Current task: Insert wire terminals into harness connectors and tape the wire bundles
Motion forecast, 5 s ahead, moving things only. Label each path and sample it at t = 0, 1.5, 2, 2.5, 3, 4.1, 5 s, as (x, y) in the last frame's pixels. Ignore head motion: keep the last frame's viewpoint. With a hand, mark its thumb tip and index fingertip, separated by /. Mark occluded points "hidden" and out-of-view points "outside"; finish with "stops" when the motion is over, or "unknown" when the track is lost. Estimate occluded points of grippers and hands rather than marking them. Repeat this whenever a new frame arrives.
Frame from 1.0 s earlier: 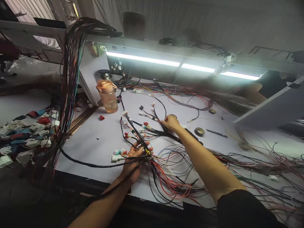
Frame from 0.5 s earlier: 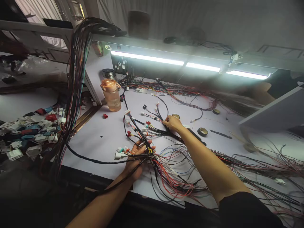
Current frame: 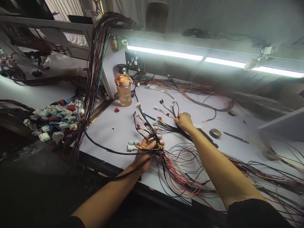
multicolored wire harness with black branches and yellow tie: (160, 148) (160, 148) (160, 148) (159, 149) (159, 148) (161, 149) (169, 149)
left hand: (156, 141)/(153, 132) (158, 141)/(154, 131) (156, 141)/(154, 132) (156, 142)/(153, 132) (156, 141)/(154, 134) (157, 145)/(159, 138) (153, 169)/(150, 156)
right hand: (177, 119)/(177, 119) (176, 117)/(178, 115) (174, 116)/(178, 117) (174, 118)/(177, 117) (174, 118)/(176, 116) (156, 140)/(152, 139) (169, 133)/(164, 136)

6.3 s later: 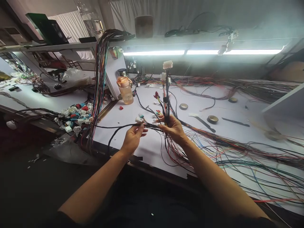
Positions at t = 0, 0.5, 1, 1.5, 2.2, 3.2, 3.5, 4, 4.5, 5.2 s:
multicolored wire harness with black branches and yellow tie: (165, 130) (160, 128) (162, 126) (154, 127) (156, 133) (158, 132) stops
left hand: (145, 124)/(146, 124) (161, 122)/(160, 116) (157, 120)/(159, 116) (148, 122)/(147, 119) (153, 125)/(155, 123) (155, 125)/(155, 122) (156, 125)/(155, 123) (155, 123)/(152, 123) (155, 121)/(152, 123) (155, 122)/(155, 121)
right hand: (159, 126)/(161, 118) (156, 125)/(153, 121) (157, 118)/(159, 122) (158, 118)/(157, 122) (164, 102)/(164, 104) (172, 116)/(167, 118) (174, 116)/(170, 118) (159, 125)/(162, 121) (158, 125)/(157, 122) (157, 124)/(158, 123)

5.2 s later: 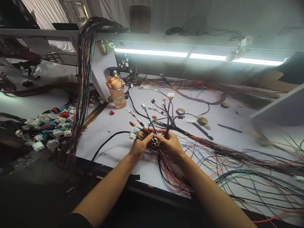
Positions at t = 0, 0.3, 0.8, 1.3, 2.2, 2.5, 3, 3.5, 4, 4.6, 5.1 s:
multicolored wire harness with black branches and yellow tie: (156, 142) (155, 143) (159, 145) (159, 145) (158, 144) (158, 144) (160, 146) (164, 141) (161, 137) (160, 150) (155, 150)
left hand: (154, 134)/(153, 131) (154, 134)/(155, 130) (154, 134)/(154, 126) (156, 135)/(155, 125) (155, 135)/(152, 123) (154, 135)/(151, 123) (154, 130)/(157, 126) (151, 118)/(148, 117) (138, 118)/(137, 119) (159, 141)/(161, 143) (151, 139)/(152, 142)
right hand: (157, 136)/(157, 133) (155, 137)/(156, 133) (164, 135)/(165, 139) (161, 137)/(161, 136) (159, 137)/(159, 137) (160, 135)/(160, 136) (161, 134)/(160, 135) (167, 130)/(165, 134) (172, 120)/(167, 125) (160, 126)/(159, 130) (160, 129)/(159, 133)

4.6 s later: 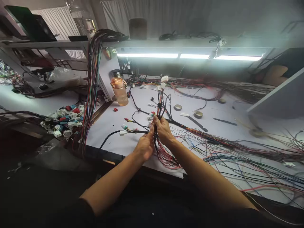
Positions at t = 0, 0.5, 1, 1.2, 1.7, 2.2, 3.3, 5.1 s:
multicolored wire harness with black branches and yellow tie: (155, 136) (152, 138) (151, 136) (148, 134) (147, 134) (146, 135) (146, 136) (148, 137)
left hand: (155, 129)/(156, 130) (149, 129)/(149, 132) (149, 126)/(148, 128) (146, 126)/(144, 127) (146, 130)/(144, 125) (146, 131)/(143, 123) (142, 126)/(146, 129) (149, 132)/(150, 130)
right hand: (155, 116)/(155, 120) (156, 119)/(156, 124) (149, 128)/(151, 127) (150, 136)/(150, 127) (149, 134)/(148, 130) (146, 130)/(148, 127) (149, 139)/(146, 132) (143, 121)/(142, 126)

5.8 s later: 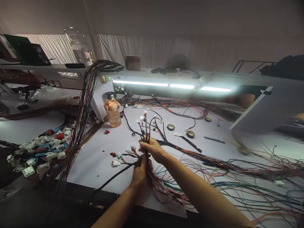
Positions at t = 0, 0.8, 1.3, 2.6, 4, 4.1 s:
multicolored wire harness with black branches and yellow tie: (146, 162) (143, 163) (143, 162) (155, 156) stops
left hand: (147, 154)/(149, 158) (144, 153)/(147, 156) (144, 154)/(147, 153) (159, 149)/(158, 149) (121, 140)/(122, 134) (106, 126)/(113, 127)
right hand: (138, 142)/(140, 144) (140, 140)/(142, 145) (140, 146)/(140, 152) (159, 143)/(158, 148) (154, 145)/(151, 147) (154, 145)/(151, 145)

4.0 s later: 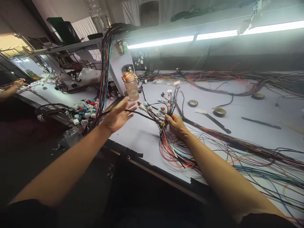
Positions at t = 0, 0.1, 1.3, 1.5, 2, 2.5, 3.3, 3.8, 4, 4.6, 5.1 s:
multicolored wire harness with black branches and yellow tie: (163, 125) (164, 124) (163, 123) (165, 124) (162, 125) (158, 129) (157, 131) (155, 130) (154, 130) (155, 129) (154, 134)
left hand: (128, 102)/(132, 99) (114, 87)/(123, 92) (109, 105)/(119, 110) (127, 117)/(131, 121) (162, 120)/(161, 115) (153, 118)/(155, 119) (158, 126)/(161, 125) (156, 124)/(157, 129) stops
right hand: (165, 115)/(163, 118) (165, 115)/(163, 117) (165, 115)/(164, 118) (164, 114)/(163, 117) (163, 115)/(163, 118) (160, 116)/(159, 119) (156, 117)/(159, 121) (150, 120)/(154, 124) (150, 120)/(155, 126) (150, 117)/(153, 126) (191, 103)/(190, 105)

